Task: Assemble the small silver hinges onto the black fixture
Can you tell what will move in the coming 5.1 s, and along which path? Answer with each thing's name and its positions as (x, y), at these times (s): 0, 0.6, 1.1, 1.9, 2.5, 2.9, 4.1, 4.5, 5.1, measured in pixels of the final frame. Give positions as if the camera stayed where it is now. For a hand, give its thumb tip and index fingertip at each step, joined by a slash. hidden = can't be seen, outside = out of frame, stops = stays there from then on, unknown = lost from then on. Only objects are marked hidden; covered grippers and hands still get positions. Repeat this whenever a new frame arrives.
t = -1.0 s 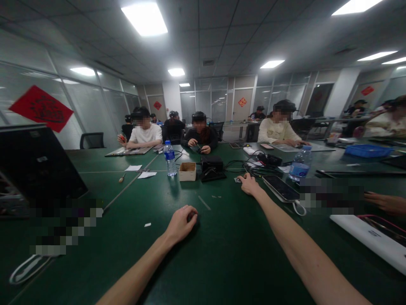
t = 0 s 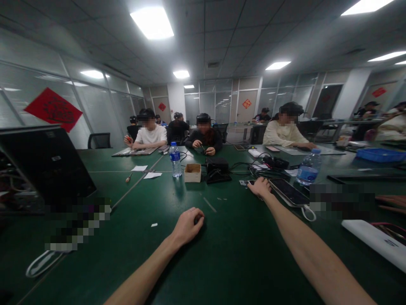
black fixture with white frame: (252, 182) (252, 182) (252, 182) (253, 183) (251, 185) (251, 183) (254, 182) (256, 187) (253, 191)
right hand: (247, 184)/(259, 178) (247, 183)/(258, 180) (247, 183)/(259, 180) (249, 187)/(256, 183) (250, 187)/(256, 186) (251, 187)/(255, 182) (254, 186)/(255, 181) (254, 181)/(254, 186) (248, 188)/(251, 192)

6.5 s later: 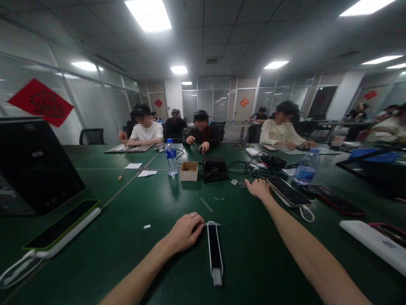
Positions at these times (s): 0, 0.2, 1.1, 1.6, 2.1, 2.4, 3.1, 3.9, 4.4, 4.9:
small square silver hinge: (234, 181) (234, 181) (234, 182) (234, 185) (231, 190) (228, 196) stops
bunch of tiny silver screws: (242, 185) (242, 185) hidden hidden hidden hidden (237, 205) stops
right hand: (246, 181)/(256, 182) (246, 182)/(252, 181) (237, 186)/(240, 178) (232, 184)/(233, 180) (233, 192)/(233, 187) (232, 206)/(230, 197) (239, 210)/(234, 204) (241, 196)/(238, 197) (251, 207)/(250, 210) (254, 209)/(255, 216)

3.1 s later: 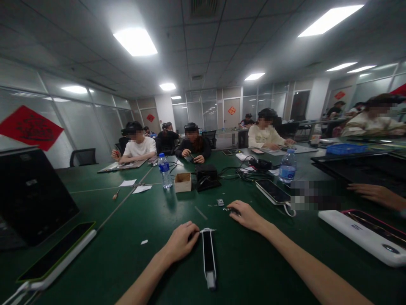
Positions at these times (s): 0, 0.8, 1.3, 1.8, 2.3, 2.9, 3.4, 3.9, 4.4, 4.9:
small oblong silver hinge: hidden (237, 215) (237, 215) (237, 215) (237, 215) (237, 215) (237, 215) (240, 210) (244, 206) (248, 201)
right hand: (231, 215)/(226, 209) (233, 201)/(231, 202) (242, 210)/(242, 213) (245, 212)/(247, 219) (231, 211)/(227, 211) (216, 231)/(215, 232) (214, 235)/(212, 230) (218, 226)/(216, 223) (232, 213)/(233, 216) (248, 201)/(248, 204)

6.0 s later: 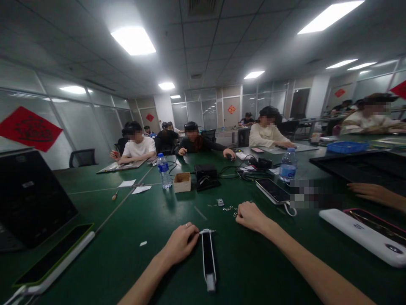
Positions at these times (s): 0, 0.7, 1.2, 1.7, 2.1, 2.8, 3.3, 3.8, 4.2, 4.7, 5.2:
black fixture with white frame: (208, 258) (208, 258) (208, 258) (208, 258) (208, 258) (208, 258) (208, 260) (203, 264) (202, 260) (191, 258) (188, 266)
left hand: (197, 236)/(199, 239) (197, 236)/(198, 239) (197, 236)/(198, 239) (197, 236)/(199, 239) (197, 236)/(199, 238) (197, 236)/(198, 239) (196, 237)/(198, 240) (196, 238)/(199, 241) (197, 230)/(199, 234) (198, 225)/(198, 233) (197, 232)/(199, 241)
right hand: (237, 217)/(240, 220) (220, 229)/(216, 228) (219, 234)/(214, 232) (217, 233)/(212, 233) (217, 236)/(213, 233) (215, 234)/(211, 232) (213, 232)/(211, 231) (209, 235)/(212, 234) (212, 231)/(213, 231) (207, 238)/(211, 239) (214, 253)/(211, 261)

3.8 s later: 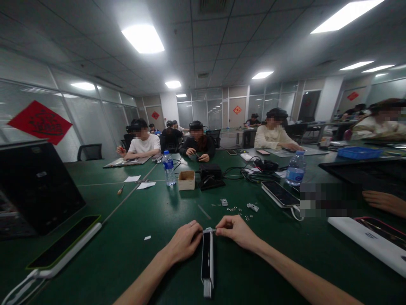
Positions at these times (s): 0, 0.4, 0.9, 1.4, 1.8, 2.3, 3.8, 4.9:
black fixture with white frame: (207, 260) (207, 255) (195, 253) (193, 260) (191, 263) (196, 255) (198, 258) (211, 255)
left hand: (200, 234)/(203, 237) (202, 227)/(204, 230) (203, 222)/(203, 229) (202, 228)/(203, 237) (200, 230)/(202, 241) (199, 222)/(201, 232) (202, 236)/(204, 240) (202, 231)/(205, 235)
right hand: (214, 232)/(216, 231) (217, 228)/(218, 228) (212, 235)/(215, 236) (219, 250)/(216, 257) (215, 250)/(213, 254) (211, 230)/(214, 232) (222, 248)/(219, 259) (216, 230)/(213, 231)

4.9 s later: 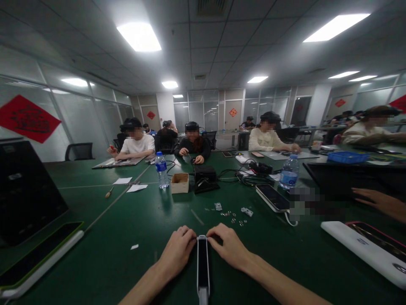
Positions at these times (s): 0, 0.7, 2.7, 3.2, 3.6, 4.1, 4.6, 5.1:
left hand: (194, 239)/(197, 244) (194, 239)/(195, 243) (204, 238)/(204, 241) stops

